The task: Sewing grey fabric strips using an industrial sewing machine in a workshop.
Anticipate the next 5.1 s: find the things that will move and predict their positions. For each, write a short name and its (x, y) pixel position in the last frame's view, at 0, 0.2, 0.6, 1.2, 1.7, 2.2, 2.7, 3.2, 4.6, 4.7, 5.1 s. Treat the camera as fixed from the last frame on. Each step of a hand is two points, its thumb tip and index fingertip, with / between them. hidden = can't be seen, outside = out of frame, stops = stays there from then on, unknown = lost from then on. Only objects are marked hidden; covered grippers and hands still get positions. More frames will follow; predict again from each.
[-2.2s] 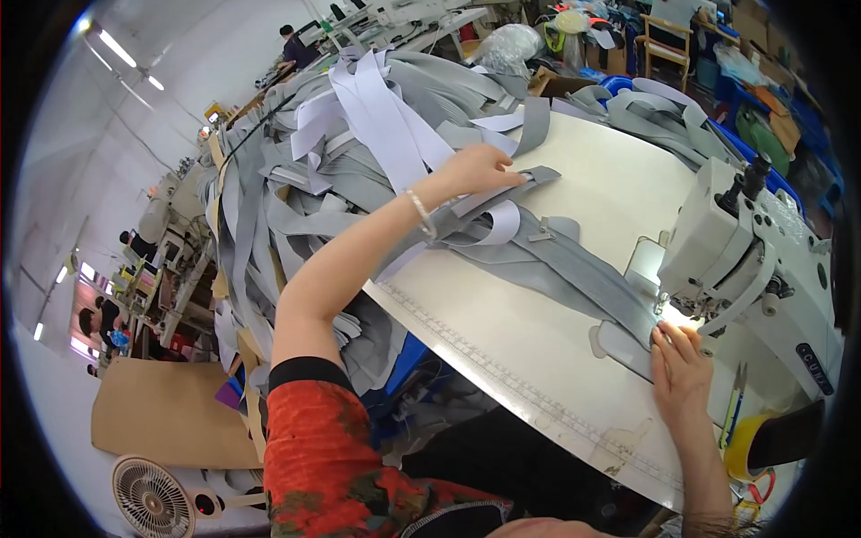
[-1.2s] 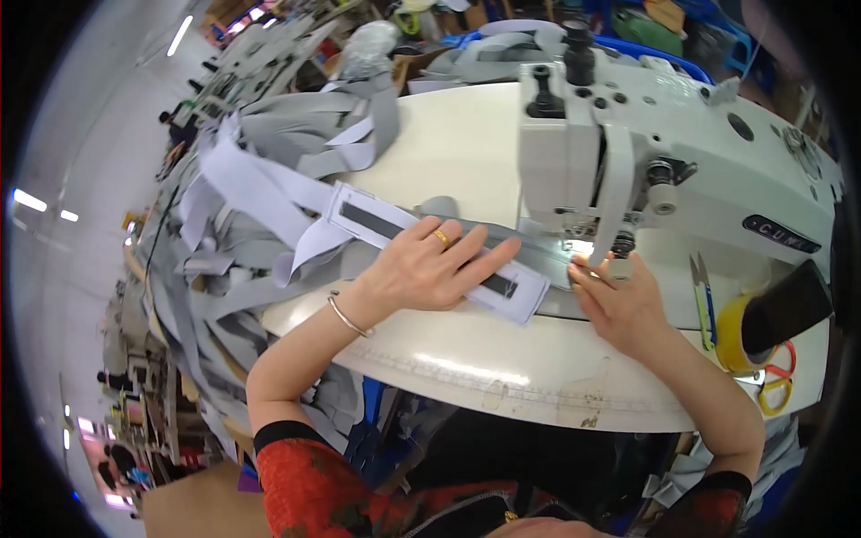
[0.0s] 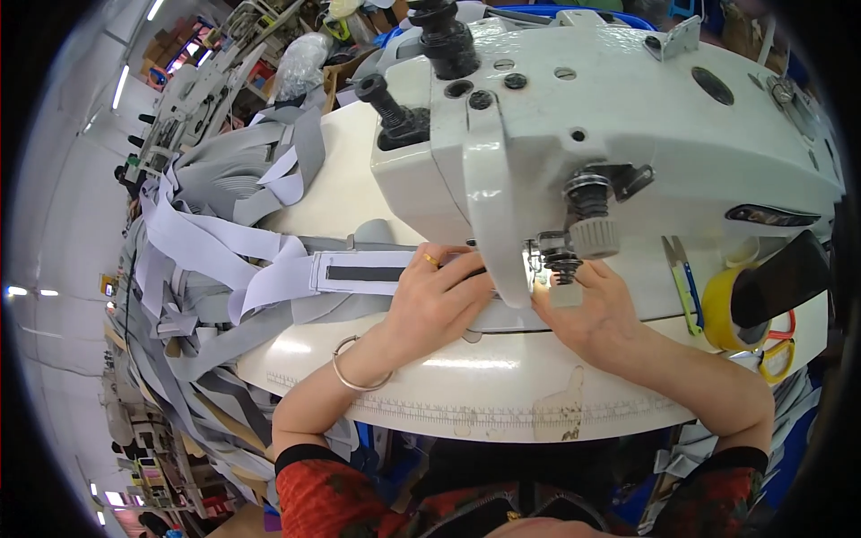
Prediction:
lavender-backed strip with dark slot panel: (397, 272) (397, 267) (394, 263) (394, 263) (396, 265) (396, 267) (389, 265) (365, 273) (390, 270) stops
grey fabric strip: (336, 307) (336, 304) (334, 301) (333, 301) (334, 302) (335, 304) (332, 305) (306, 316) (315, 311) stops
left hand: (478, 294)/(511, 274) (478, 286)/(505, 271) (481, 288)/(507, 273) (476, 296)/(503, 273) (480, 289)/(511, 269) (483, 293)/(508, 270) (499, 292)/(503, 270) (493, 268)/(480, 251) (497, 254)/(497, 230) (495, 248)/(495, 226) (493, 244)/(490, 226)
right hand: (552, 309)/(559, 305) (554, 313)/(559, 307) (556, 313)/(559, 307) (556, 308)/(558, 305) (549, 306)/(544, 293) (559, 313)/(540, 282) (544, 305)/(541, 294) (539, 306)/(551, 303) (546, 295)/(529, 274) (546, 293)/(529, 274) (551, 285)/(534, 273)

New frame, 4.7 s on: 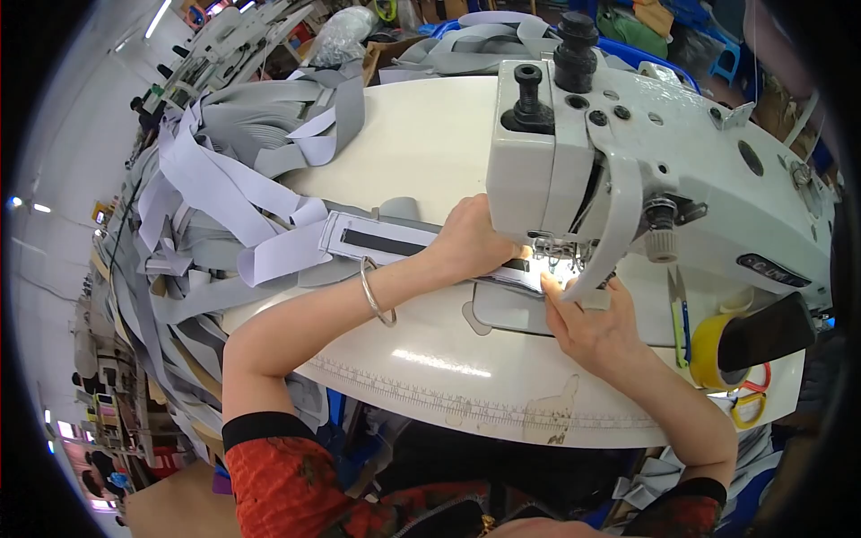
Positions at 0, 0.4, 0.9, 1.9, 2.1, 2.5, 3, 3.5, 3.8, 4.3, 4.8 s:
lavender-backed strip with dark slot panel: (410, 249) (413, 249) (413, 242) (431, 224) (423, 208) (417, 242) (418, 238) (417, 235) (417, 232) (416, 223) (412, 231)
grey zipper panel: (398, 210) (399, 208) (404, 208) (359, 227) (372, 229) (400, 207) (399, 205) stops
grey fabric strip: (327, 274) (328, 274) (347, 271) (328, 265) (340, 263) stops
left hand: (517, 251)/(520, 230) (515, 247)/(515, 229) (506, 255)/(513, 237) (439, 260)/(440, 256) (471, 277)/(492, 261) (497, 299)/(514, 286) (501, 291)/(514, 281) (503, 286)/(518, 276) (508, 279)/(522, 271) (501, 267)/(518, 263) (501, 278)/(518, 271)
right hand: (555, 303)/(546, 281) (560, 296)/(550, 280) (554, 299)/(548, 275) (550, 299)/(551, 279) (549, 295)/(541, 276) (542, 311)/(536, 289) (548, 305)/(537, 284) (554, 299)/(538, 279) (587, 279)/(593, 270) (611, 249)/(615, 243) (601, 252)/(605, 250)

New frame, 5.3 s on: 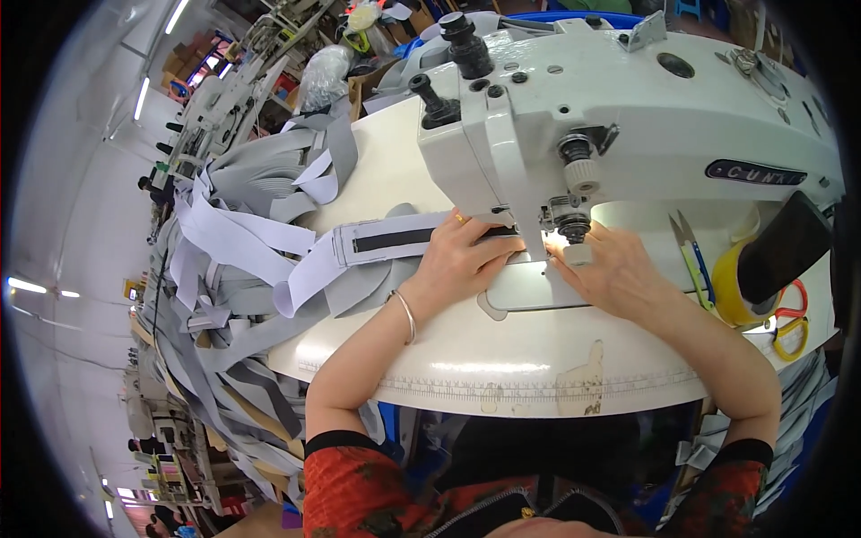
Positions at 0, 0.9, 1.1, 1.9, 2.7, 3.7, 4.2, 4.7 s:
lavender-backed strip with dark slot panel: (414, 237) (410, 233) (398, 234) outside hidden hidden hidden hidden
grey zipper panel: (402, 211) (408, 205) (397, 206) (477, 90) hidden hidden hidden hidden
grey fabric strip: (363, 285) (371, 284) (362, 284) (398, 74) hidden hidden hidden hidden
grey fabric strip: (266, 335) (266, 335) (266, 335) (266, 335) (253, 335) (276, 325) (295, 325) (355, 313)
left hand: (503, 255)/(517, 246) (500, 242)/(507, 231) (492, 237)/(495, 229) (465, 14)/outside (355, 268)/(354, 265) (439, 251)/(450, 250) (475, 296)/(481, 288) (470, 290)/(486, 281)
right hand: (565, 266)/(575, 262) (560, 250)/(565, 246) (563, 252)/(568, 247) (578, 245)/(565, 233) (595, 236)/(581, 220) (490, 273)/(447, 253) (550, 295)/(519, 284) (651, 437)/(653, 429)

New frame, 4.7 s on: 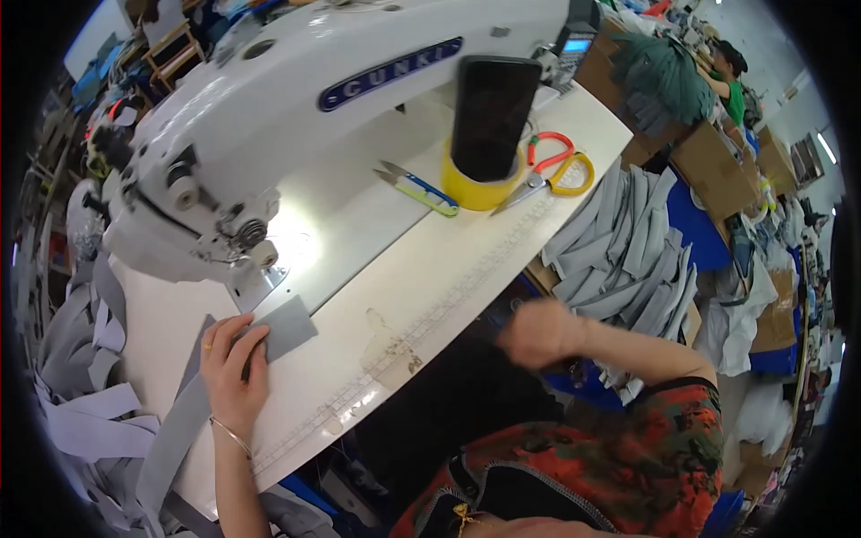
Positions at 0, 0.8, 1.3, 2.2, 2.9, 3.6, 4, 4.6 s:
grey fabric strip: (178, 428) (181, 433) (192, 436) (155, 484) (148, 431) (149, 425) (149, 430) (142, 441)
grey zipper panel: hidden (652, 224) (609, 253) (219, 406) (197, 388) (204, 381) stops
left hand: (255, 350)/(259, 333) (255, 351)/(259, 334) (374, 410)/(392, 399) (199, 428)/(179, 392) (263, 352)/(254, 303) (260, 335)/(265, 290) (271, 330)/(275, 287) (292, 327)/(281, 294)
right hand: (514, 345)/(508, 337) (650, 221)/(659, 213) (590, 334)/(587, 324) (309, 334)/(275, 320) (331, 311)/(289, 305) (334, 316)/(327, 313) (336, 316)/(320, 310) (338, 296)/(300, 291)

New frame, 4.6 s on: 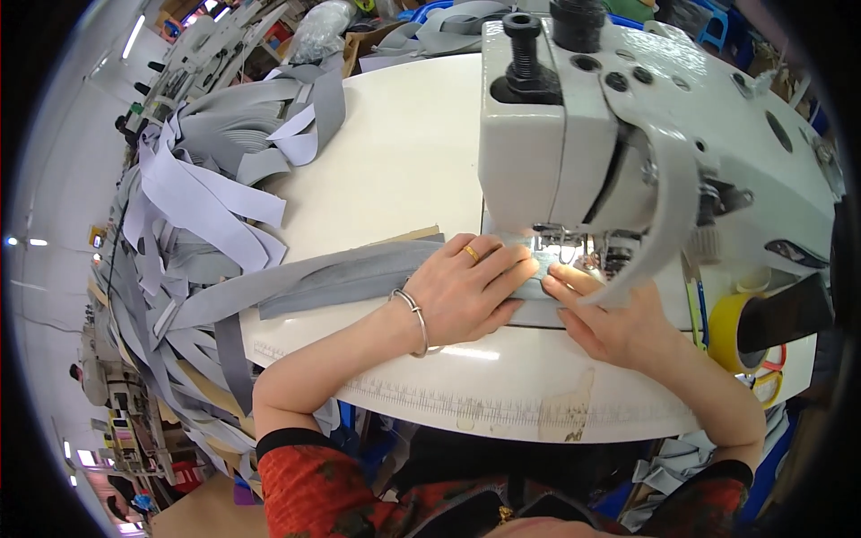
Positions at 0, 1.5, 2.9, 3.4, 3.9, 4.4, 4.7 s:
grey fabric strip: (262, 285) (272, 293) (238, 300) (265, 292) (265, 288) (256, 291) (254, 293)
grey zipper panel: (377, 276) (391, 275) (354, 288) (365, 289) stops
long lavender fabric strip: hidden (237, 231) (353, 232) stops
left hand: (507, 300)/(528, 269) (268, 253)/(274, 244) (538, 284)/(543, 274) (511, 291)/(532, 271) (518, 292)/(543, 274) (524, 291)/(544, 271) (527, 298)/(540, 275)
right hand: (570, 316)/(552, 287) (577, 293)/(559, 274) (573, 302)/(563, 283) (571, 306)/(581, 305) (571, 306)/(583, 306) (571, 307)/(579, 305) (582, 303)/(579, 283)

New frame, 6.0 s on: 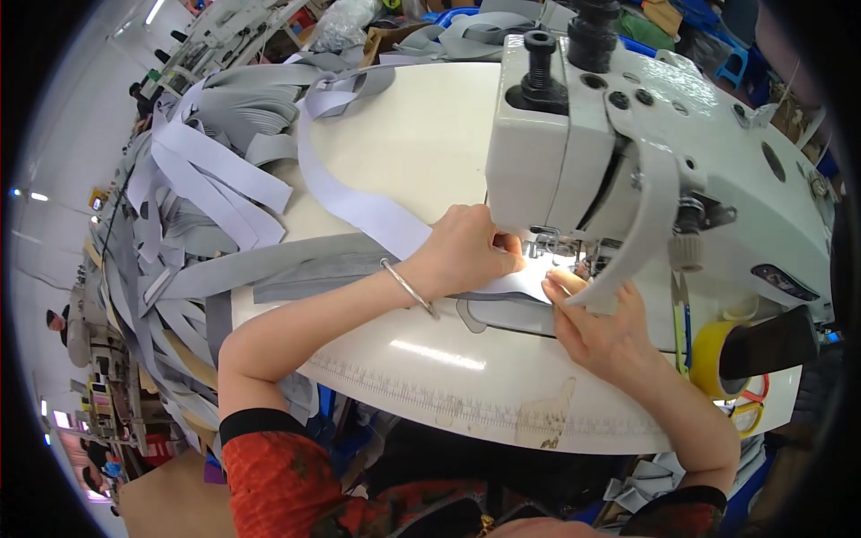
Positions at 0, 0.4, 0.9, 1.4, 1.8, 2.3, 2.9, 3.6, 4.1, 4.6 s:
grey zipper panel: (350, 272) (355, 265) (357, 271) (357, 260) (358, 247) (353, 249) stops
left hand: (514, 265)/(508, 261) (514, 248)/(501, 245) (509, 285)/(516, 276) (496, 291)/(518, 279) (506, 269)/(518, 260) (506, 269)/(515, 264) (505, 261)/(515, 259) (507, 267)/(515, 264) (498, 270)/(513, 268) (498, 268)/(513, 264)
right hand: (563, 313)/(551, 284) (562, 306)/(550, 279) (558, 313)/(549, 285) (564, 308)/(546, 285) (567, 291)/(553, 266) (615, 265)/(619, 257) (617, 252)/(624, 249) (575, 286)/(578, 279) (557, 296)/(547, 273) (558, 294)/(563, 280)

